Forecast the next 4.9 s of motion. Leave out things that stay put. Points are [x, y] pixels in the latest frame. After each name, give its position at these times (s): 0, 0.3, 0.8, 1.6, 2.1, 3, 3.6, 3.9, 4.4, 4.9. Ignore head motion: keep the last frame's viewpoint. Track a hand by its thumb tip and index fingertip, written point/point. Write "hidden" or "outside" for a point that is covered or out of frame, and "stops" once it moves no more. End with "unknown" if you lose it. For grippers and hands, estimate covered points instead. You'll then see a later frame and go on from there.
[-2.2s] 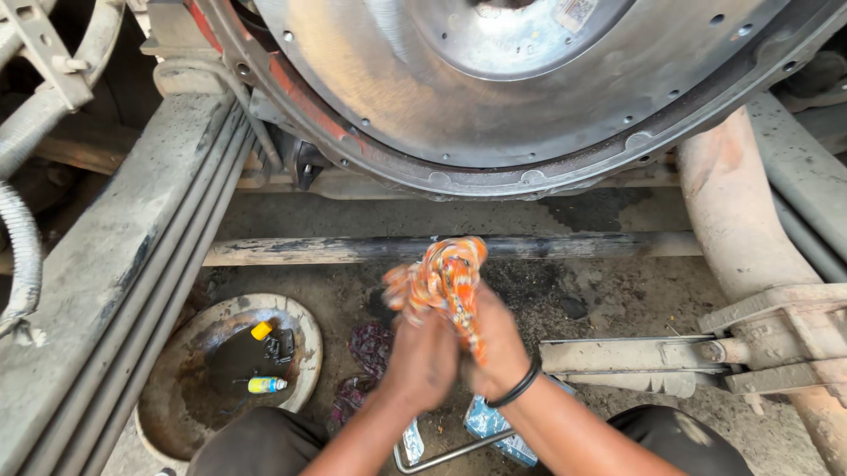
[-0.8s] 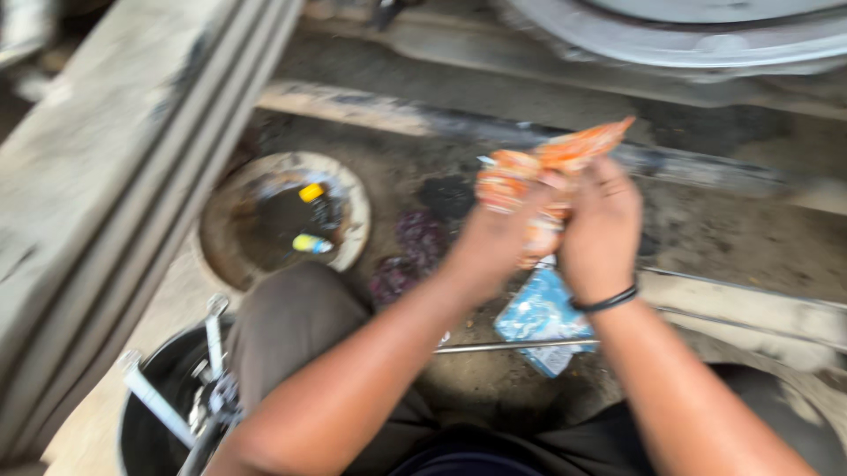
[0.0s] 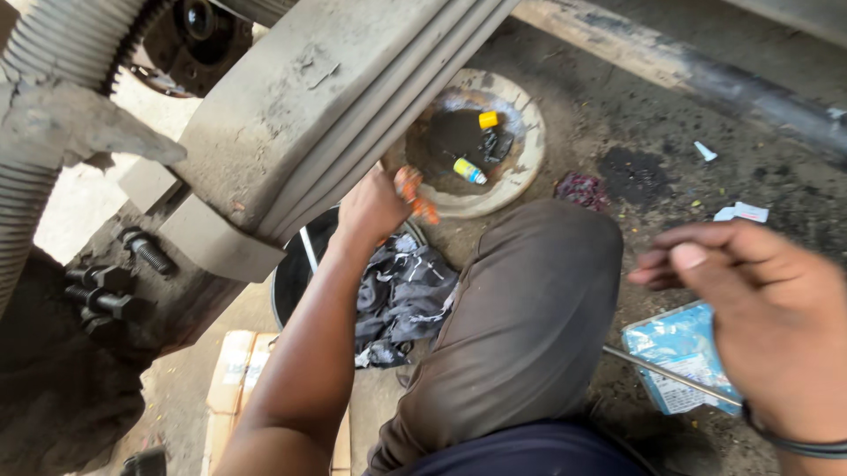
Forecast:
orange patterned cloth: [413, 193] [403, 275] [422, 295] [540, 250] [571, 275] [566, 268] stops
black cloth with white pattern: [401, 297] [401, 297] [403, 275] [513, 159] [551, 199] [538, 189] stops
steel socket: hidden hidden hidden hidden hidden hidden [399, 288] [405, 258] [409, 199] [409, 190]
left hand: [407, 195]/[399, 183] [416, 279]/[402, 244] [444, 301]/[421, 293] [576, 286]/[561, 192] [419, 254]/[415, 256] [389, 295]/[386, 292] [393, 277]/[399, 280] [393, 248]/[402, 251] [392, 201]/[405, 200] [394, 192]/[408, 197]
right hand: [684, 252]/[661, 241] [670, 243]/[649, 239] [630, 255]/[612, 253] [617, 285]/[620, 201] [624, 283]/[598, 268] [610, 278]/[596, 263] [605, 282]/[595, 269] stops

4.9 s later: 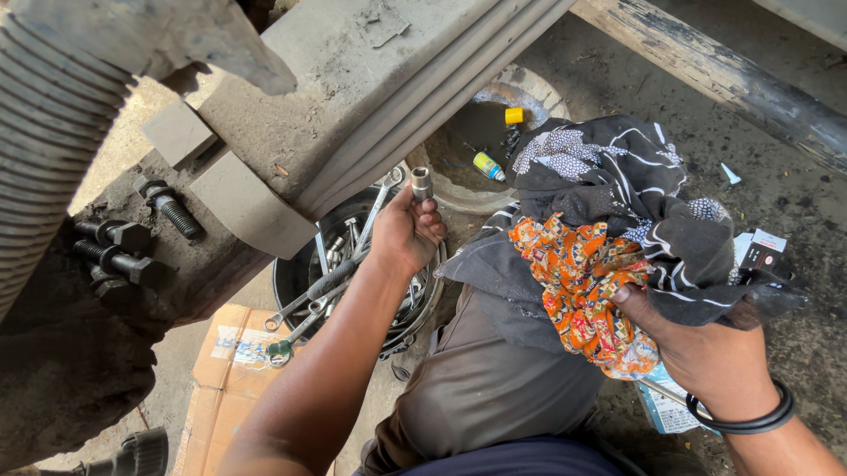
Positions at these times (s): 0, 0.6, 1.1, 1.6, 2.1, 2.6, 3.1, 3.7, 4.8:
orange patterned cloth: [585, 288] [589, 288] [596, 281] stops
black cloth with white pattern: [622, 209] [623, 206] [620, 202] [617, 197] stops
steel socket: [422, 182] [420, 194] [380, 264] hidden hidden hidden hidden hidden hidden
ring spanner with black grip: [331, 280] [331, 280] [331, 280] [331, 280] [331, 280] [331, 280] [330, 246] [331, 261] [331, 261]
green-handled screwdriver: [281, 350] [281, 350] [281, 350] [281, 350] [281, 350] hidden hidden [311, 337] [357, 358]
left hand: [406, 183]/[421, 189] [405, 192]/[419, 202] [394, 267]/[390, 268] [418, 316]/[386, 319] [416, 305]/[394, 314] [370, 285]/[362, 282] [351, 271]/[352, 264] [390, 300]/[360, 295] [425, 283]/[420, 279]
right hand: [626, 310]/[623, 293] [630, 309]/[629, 291] [651, 302]/[634, 281] [650, 309]/[641, 289] [641, 303]/[633, 284] [638, 303]/[631, 285] [635, 298]/[638, 277] [634, 299]/[635, 272] [641, 303]/[635, 281]

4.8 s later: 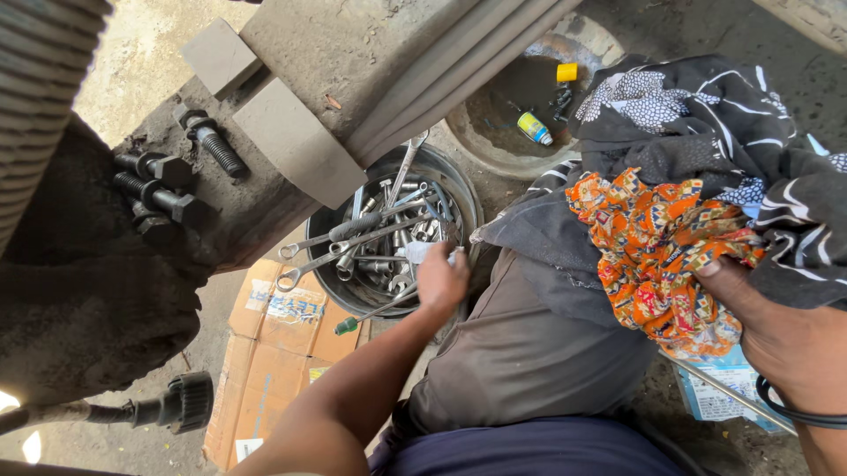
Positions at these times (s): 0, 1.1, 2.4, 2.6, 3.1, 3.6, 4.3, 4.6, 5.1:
orange patterned cloth: [659, 255] [668, 252] [677, 252] [682, 251] [674, 254] [682, 252] [556, 175] [424, 206] [370, 211]
black cloth with white pattern: [691, 159] [700, 152] [715, 162] [720, 165] [708, 168] [714, 166] [633, 103] [503, 164] [404, 243]
ring spanner with black grip: [356, 226] [341, 229] [413, 271] stops
left hand: [455, 251]/[449, 248] [384, 200]/[366, 192] [388, 228]/[376, 219] [383, 224]/[377, 209] [373, 222]/[374, 233] [369, 225]/[367, 230] [522, 191]/[519, 110] [424, 202]/[412, 161] [360, 212]/[336, 207]
right hand: [712, 287]/[707, 261] [726, 288]/[721, 261] [716, 269]/[734, 230] [718, 266]/[770, 221] [731, 293]/[721, 268] [722, 290]/[719, 263] [570, 162]/[555, 131] [457, 227]/[447, 208] [453, 240]/[451, 204]

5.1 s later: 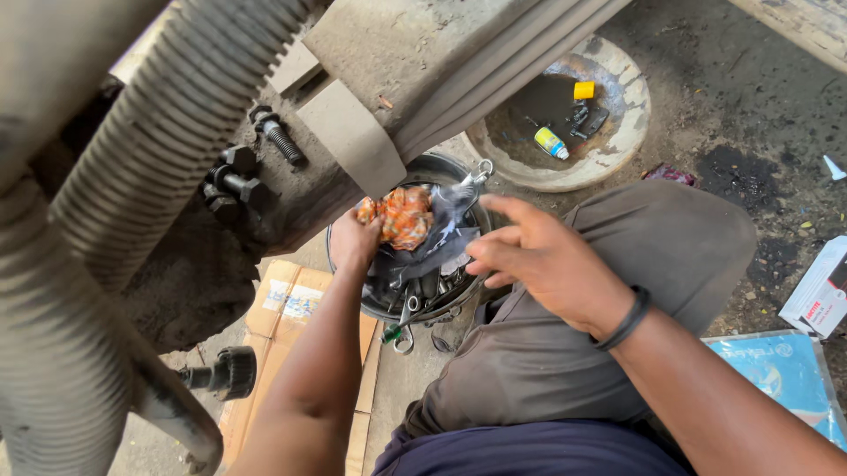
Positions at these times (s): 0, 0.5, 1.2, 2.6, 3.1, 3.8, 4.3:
orange patterned cloth: [401, 217] [397, 237] [397, 237] [397, 237] [397, 237] hidden hidden
black cloth with white pattern: [423, 249] [394, 257] [405, 258] [386, 255] [386, 255] hidden hidden
L-shaped steel socket handle: hidden hidden hidden [440, 234] outside hidden hidden
left hand: [383, 217]/[360, 212] [449, 263]/[445, 261] [460, 281]/[460, 283] [442, 264]/[435, 265] outside unknown
right hand: [478, 246]/[476, 212] [575, 267]/[539, 262] outside outside outside unknown

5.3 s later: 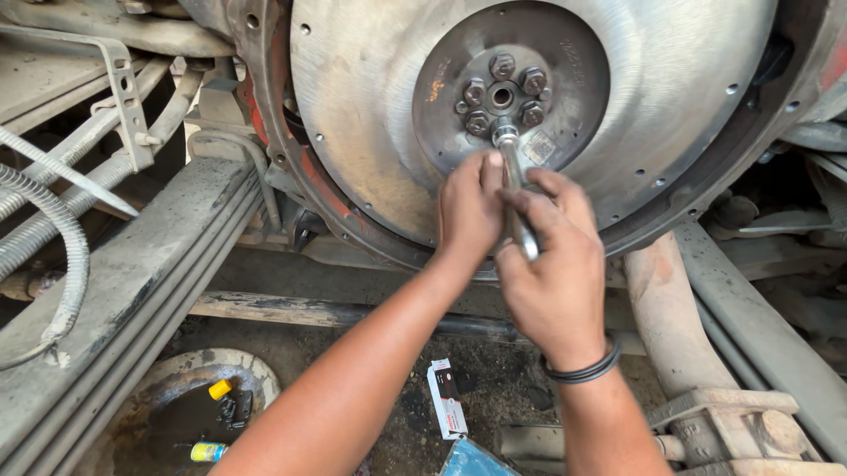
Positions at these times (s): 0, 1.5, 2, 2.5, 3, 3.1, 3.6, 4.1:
steel socket: [504, 135] [513, 122] [512, 118] hidden hidden hidden hidden hidden
L-shaped steel socket handle: [516, 196] [511, 220] [539, 225] [536, 226] [532, 219] [527, 217] [541, 205] [539, 213]
left hand: [499, 155]/[505, 166] [558, 175]/[547, 161] [550, 166]/[551, 164] [562, 167]/[548, 169] [561, 171]/[550, 159] [564, 170]/[553, 155] [558, 173]/[550, 163] [561, 180]/[548, 176]
right hand: [517, 243]/[513, 194] [469, 215]/[477, 202] [526, 240]/[541, 190] [504, 231]/[506, 203] [495, 224]/[520, 203] [495, 218]/[526, 198] [512, 216]/[542, 222] [515, 236]/[562, 259]

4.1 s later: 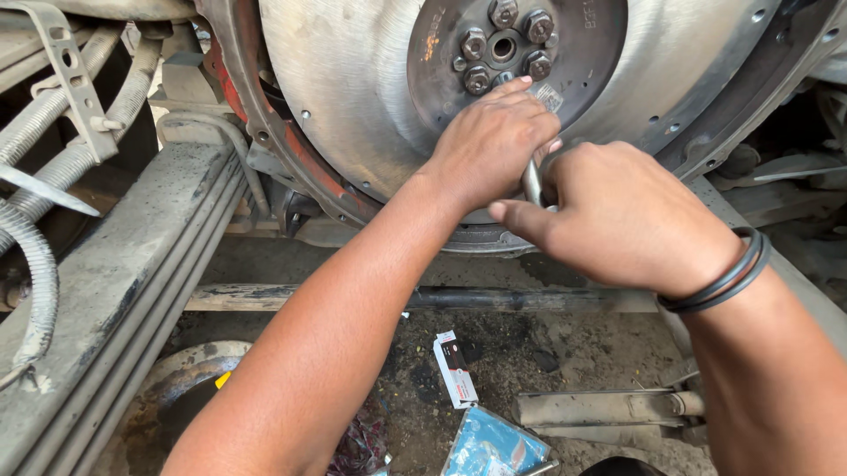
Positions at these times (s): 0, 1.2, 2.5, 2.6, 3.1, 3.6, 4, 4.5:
L-shaped steel socket handle: [533, 182] [521, 164] [544, 131] [552, 132] [521, 132] [534, 76] [572, 69] [544, 90]
left hand: [554, 143]/[539, 139] [543, 62]/[523, 57] [555, 37]/[561, 21] [558, 34]/[568, 19] [555, 27]/[561, 11] [548, 57]/[557, 31] [560, 50]/[561, 30] [563, 59]/[562, 32]
right hand: [510, 211]/[564, 232] [552, 140]/[529, 146] [474, 184]/[532, 69] [513, 210]/[525, 78] [458, 160]/[522, 102] [464, 174]/[461, 162] outside/[524, 11] outside/[683, 45]

